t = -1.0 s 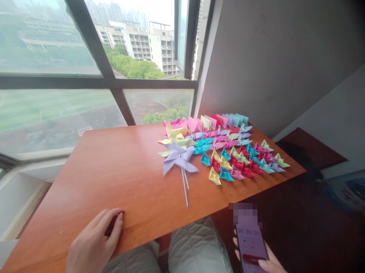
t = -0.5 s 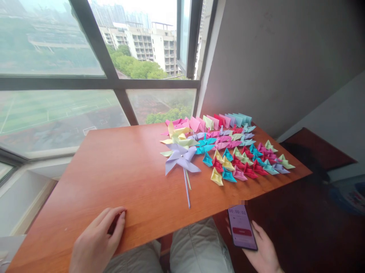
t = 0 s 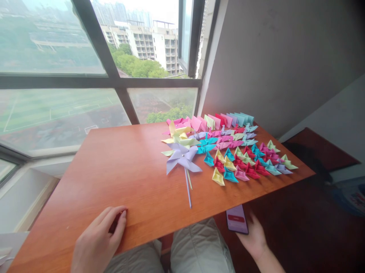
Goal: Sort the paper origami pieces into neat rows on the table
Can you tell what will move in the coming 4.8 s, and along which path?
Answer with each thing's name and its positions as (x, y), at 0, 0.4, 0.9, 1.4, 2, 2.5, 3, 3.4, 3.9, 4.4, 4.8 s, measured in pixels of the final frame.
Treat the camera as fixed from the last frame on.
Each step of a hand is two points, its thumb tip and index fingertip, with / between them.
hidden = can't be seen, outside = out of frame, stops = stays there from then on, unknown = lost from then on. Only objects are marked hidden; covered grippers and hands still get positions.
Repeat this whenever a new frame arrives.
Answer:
smartphone: (236, 218) (232, 212) stops
purple paper pinwheel: (182, 157) (182, 157) (182, 157) (182, 157) (177, 158) (128, 155) (84, 141) (92, 140) stops
light green paper pinwheel: (184, 144) (184, 144) (184, 144) (184, 144) (184, 144) (184, 144) (178, 151) (163, 149) (125, 151) (55, 168) (50, 167)
yellow paper pinwheel: (176, 133) (176, 133) (176, 133) (176, 133) (176, 133) (176, 133) (176, 133) (176, 133) (176, 133) (175, 136) (153, 137)
left hand: (124, 215)/(124, 212) (124, 214)/(125, 211) (124, 215)/(124, 211) (132, 213)/(133, 210) (168, 199)/(167, 209) (138, 182)/(134, 196) (96, 157)/(95, 166) (119, 160)/(116, 171) (139, 176)/(141, 185) (81, 181)/(76, 195) (140, 168)/(142, 177)
right hand: (245, 209)/(238, 210) (238, 202)/(238, 201) (242, 205)/(243, 205) (221, 207)/(218, 202) (186, 194)/(186, 198) (180, 187)/(184, 189) (189, 178)/(190, 181) (177, 182)/(176, 184) (153, 183)/(156, 186) (184, 163)/(186, 163) (165, 172)/(166, 173)

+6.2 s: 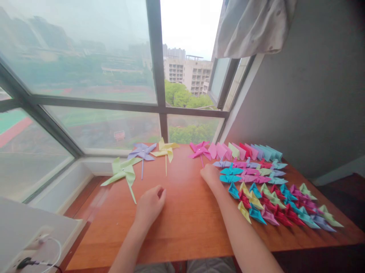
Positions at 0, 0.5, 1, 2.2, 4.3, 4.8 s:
pink paper pinwheel: (200, 150) (166, 156) (121, 187) stops
bunch of yellow, red and teal paper boats: (262, 204) (262, 204) (262, 204) (256, 200) (154, 182) (154, 182)
bunch of magenta, green and blue paper boats: (307, 206) (307, 206) (307, 206) (307, 206) (307, 206) (287, 197)
left hand: (164, 191)/(163, 197) (165, 226)/(166, 230) (163, 226)/(167, 227) (258, 228)/(250, 196) (227, 204)/(230, 188) (251, 211)/(252, 186)
right hand: (201, 169)/(205, 168) (178, 189)/(177, 190) (159, 205)/(155, 201) (265, 199)/(264, 192) unknown

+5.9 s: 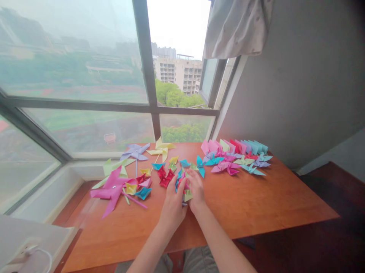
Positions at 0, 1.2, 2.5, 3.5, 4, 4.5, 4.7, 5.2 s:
bunch of magenta, green and blue paper boats: (184, 184) (139, 172) (139, 172) hidden hidden hidden hidden hidden
bunch of colorful paper cranes: (235, 163) (238, 161) (187, 173) (175, 171) (168, 167) (167, 163) stops
bunch of pink paper cranes: hidden (228, 163) (228, 163) (193, 157) (179, 155) stops
purple paper crane: hidden hidden (223, 152) (223, 152) (223, 152) (224, 152) (225, 152) (205, 168)
left hand: (180, 200)/(185, 179) (226, 166)/(220, 150) (182, 180)/(187, 169) (173, 162)/(172, 154) (174, 174)/(177, 168) (189, 186)/(192, 178) (216, 217)/(215, 205) (201, 222)/(201, 220)
right hand: (189, 176)/(187, 168) (264, 154)/(265, 154) (196, 164)/(193, 161) (200, 152)/(203, 148) (185, 159)/(183, 154) (213, 149)/(215, 145) (220, 149)/(223, 146) (209, 170)/(208, 169)

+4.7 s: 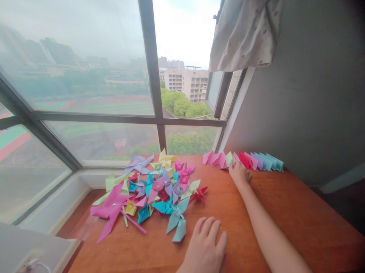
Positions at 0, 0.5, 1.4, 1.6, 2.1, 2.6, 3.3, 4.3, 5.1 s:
purple paper crane: (234, 168) (212, 186) (183, 183) (183, 183) (183, 183) (183, 183) (183, 183) hidden hidden
magenta paper boat: hidden hidden (154, 223) (147, 227) stops
bunch of pink, red and blue folded papers: (244, 160) (244, 160) (244, 160) (244, 160) (244, 159) (245, 159) (237, 163) (172, 165) (158, 174)
left hand: (225, 251)/(224, 235) (207, 258)/(207, 254) (159, 228)/(168, 219) (176, 211)/(185, 202) (219, 163)/(213, 151) (229, 162)/(219, 153) (230, 163)/(226, 161) (155, 177)/(157, 169) (153, 202)/(153, 190)
right hand: (229, 164)/(231, 160) (217, 188)/(215, 187) (192, 170)/(190, 168) (219, 170)/(217, 169) (254, 159)/(258, 155) (268, 153)/(276, 151) (250, 163)/(247, 161) (190, 166)/(188, 161) (187, 168)/(183, 167)

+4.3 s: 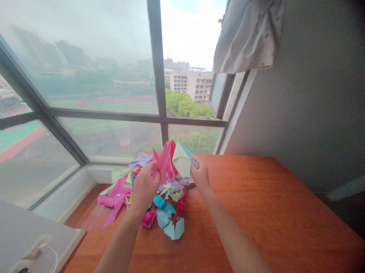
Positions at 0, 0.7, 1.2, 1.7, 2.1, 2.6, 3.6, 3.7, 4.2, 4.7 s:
bunch of pink, red and blue folded papers: (173, 161) (159, 169) (156, 173) stops
light blue folded paper: hidden hidden (183, 164) (183, 164) (183, 164) (183, 164) (183, 163) (183, 162) (208, 157) (212, 160)
left hand: (157, 171)/(159, 163) (154, 193)/(154, 183) (167, 207)/(170, 197) unknown
right hand: (190, 162)/(188, 158) (187, 165)/(184, 163) (170, 176)/(168, 169) (212, 221)/(207, 222) (205, 234)/(201, 238) (201, 235)/(196, 237) (183, 175)/(185, 172) (181, 171)/(184, 170) (214, 160)/(212, 163) (215, 165)/(216, 166)

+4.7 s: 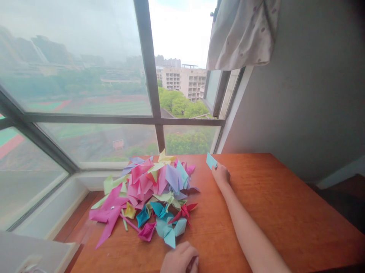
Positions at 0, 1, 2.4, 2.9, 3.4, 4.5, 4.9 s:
purple folded paper: (173, 178) (191, 194) (225, 161) stops
light blue folded paper: (182, 174) (182, 174) (182, 174) (177, 179) (185, 181) (246, 163) (239, 159)
right hand: (214, 166)/(215, 167) (206, 195)/(202, 196) (229, 165)/(229, 165) (182, 177)/(185, 174) (192, 178)/(191, 178) (249, 174)/(250, 175) (243, 166)/(243, 166)

